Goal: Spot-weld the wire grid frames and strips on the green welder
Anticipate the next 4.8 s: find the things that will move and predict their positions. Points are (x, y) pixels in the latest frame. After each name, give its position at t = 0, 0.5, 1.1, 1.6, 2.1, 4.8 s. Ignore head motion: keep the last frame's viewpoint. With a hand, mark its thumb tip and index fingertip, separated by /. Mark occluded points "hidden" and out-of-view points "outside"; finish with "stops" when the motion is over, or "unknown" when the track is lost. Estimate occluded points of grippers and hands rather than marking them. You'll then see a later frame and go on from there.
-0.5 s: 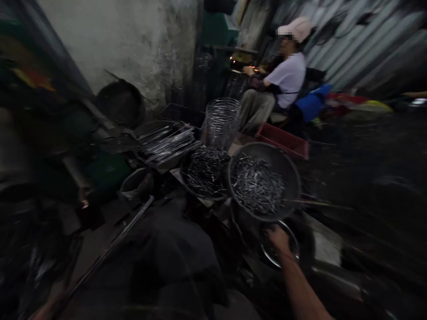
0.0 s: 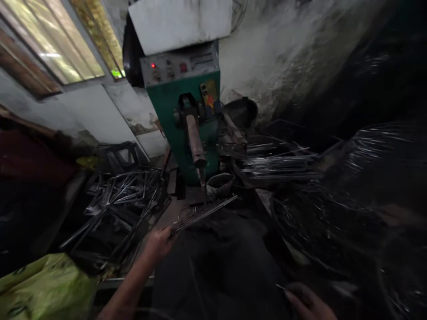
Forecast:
rectangular wire grid frame: (202, 215) (195, 210) (192, 208) (194, 201) (193, 199) hidden
short metal wire piece: (281, 287) (236, 225) (207, 200) (205, 193) (205, 189) hidden
left hand: (173, 234)/(176, 235) (169, 231)/(169, 234) (168, 229)/(168, 232) (169, 223)/(169, 228) unknown
right hand: (285, 290)/(289, 289) (239, 225)/(243, 227) (205, 199)/(211, 198) (204, 192)/(211, 193) (203, 190)/(209, 189) unknown

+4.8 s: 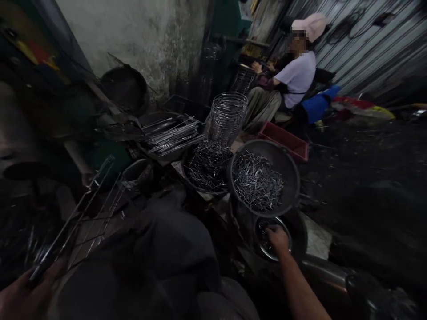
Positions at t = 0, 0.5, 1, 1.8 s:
rectangular wire grid frame: hidden (107, 205) (109, 199) (113, 188)
short metal wire piece: hidden hidden (100, 228) (97, 212)

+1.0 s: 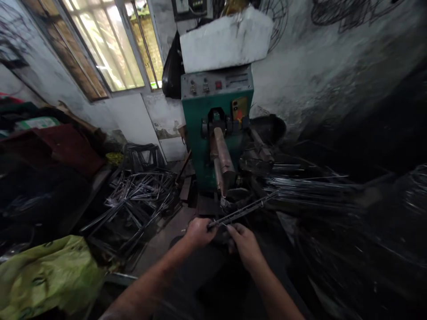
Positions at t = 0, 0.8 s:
rectangular wire grid frame: (228, 208) (238, 203)
short metal wire piece: (226, 227) (225, 213)
right hand: (227, 224)/(228, 231) (222, 214)/(219, 215)

